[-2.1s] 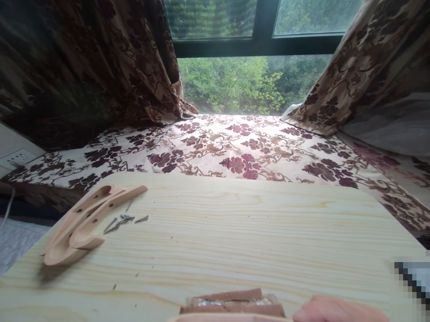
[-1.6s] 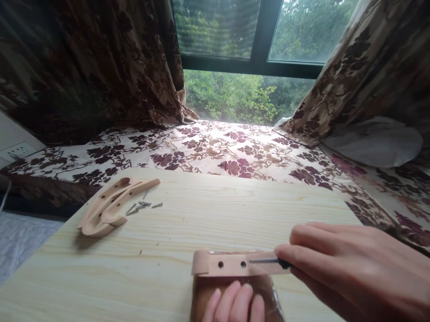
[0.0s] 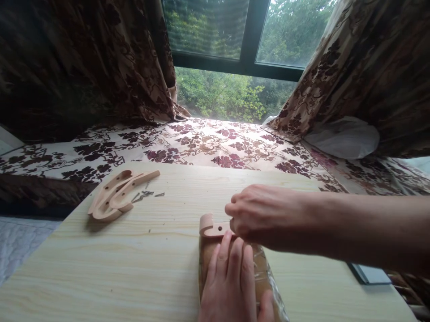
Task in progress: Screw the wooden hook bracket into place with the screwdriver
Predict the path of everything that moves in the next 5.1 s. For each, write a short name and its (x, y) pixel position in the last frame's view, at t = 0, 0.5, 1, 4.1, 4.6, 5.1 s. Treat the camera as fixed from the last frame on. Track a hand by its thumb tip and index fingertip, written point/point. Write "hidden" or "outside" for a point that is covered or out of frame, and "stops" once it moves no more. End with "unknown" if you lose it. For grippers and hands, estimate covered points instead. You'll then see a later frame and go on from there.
black-handled screwdriver: (242, 214) (243, 212) (244, 211) hidden (298, 213) (312, 228)
wooden hook bracket: (223, 228) (224, 228) (229, 227) hidden (225, 238) (225, 238)
right hand: (247, 227)/(255, 236) (245, 218)/(252, 227) (248, 211)/(251, 211) unknown

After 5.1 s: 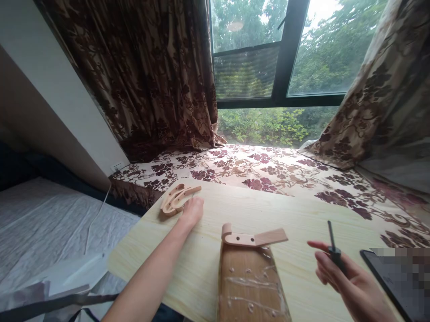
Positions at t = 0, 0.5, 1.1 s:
black-handled screwdriver: (334, 252) (322, 249) (311, 256)
right hand: (318, 251)/(309, 245) (308, 254)/(301, 249) (301, 260)/(294, 258)

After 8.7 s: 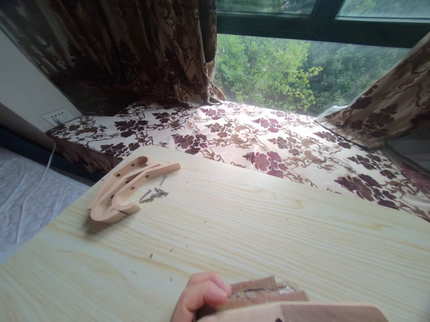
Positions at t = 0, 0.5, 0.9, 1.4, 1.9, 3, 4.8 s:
wooden hook bracket: hidden (252, 262) (255, 274) outside outside outside hidden
small metal screw: hidden (239, 263) (234, 236) (230, 229) hidden hidden hidden

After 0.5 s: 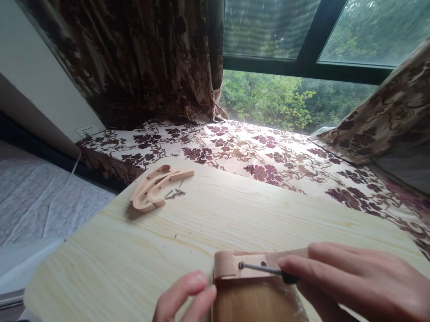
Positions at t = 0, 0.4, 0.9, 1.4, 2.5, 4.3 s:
black-handled screwdriver: hidden (282, 269) (285, 273) (276, 276) (277, 321) (268, 309)
wooden hook bracket: (253, 265) (253, 266) (256, 270) (254, 266) (255, 294) hidden
small metal screw: (241, 266) (235, 240) (232, 233) hidden hidden hidden

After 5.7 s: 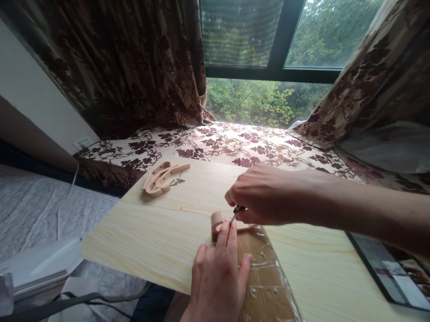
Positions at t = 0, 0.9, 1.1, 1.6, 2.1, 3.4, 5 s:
black-handled screwdriver: (237, 209) (237, 200) (240, 198) (243, 192) (239, 188) (250, 177) (258, 180)
wooden hook bracket: (238, 224) (238, 224) (238, 225) (242, 220) (241, 219) (254, 213) (250, 202)
small metal screw: hidden (230, 226) (231, 226) hidden hidden (249, 211) (250, 190)
left hand: (237, 252)/(233, 221) (224, 231)/(213, 206) (230, 230)/(217, 206) (234, 218)/(223, 201) (236, 217)/(226, 204) (252, 215)/(249, 201) (249, 203)/(246, 191)
right hand: (245, 210)/(251, 214) (236, 208)/(233, 201) (237, 205)/(234, 197) (238, 202)/(237, 193) (234, 197)/(229, 185) (243, 184)/(249, 180) (251, 185)/(255, 185)

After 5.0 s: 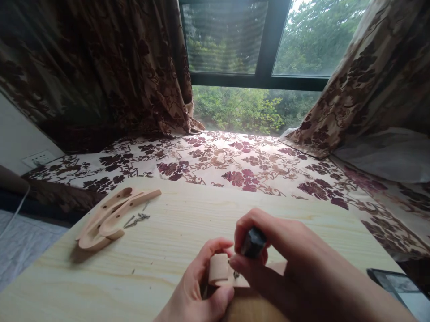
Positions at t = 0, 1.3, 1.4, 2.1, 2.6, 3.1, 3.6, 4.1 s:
black-handled screwdriver: (251, 245) (275, 239) (275, 239) (263, 241) (249, 229) (248, 232) (247, 242) (246, 242)
wooden hook bracket: (241, 276) hidden hidden hidden (248, 276) stops
small metal screw: (236, 275) hidden hidden (228, 255) hidden hidden hidden hidden
right hand: (238, 259)/(245, 261) (254, 259)/(253, 251) unknown

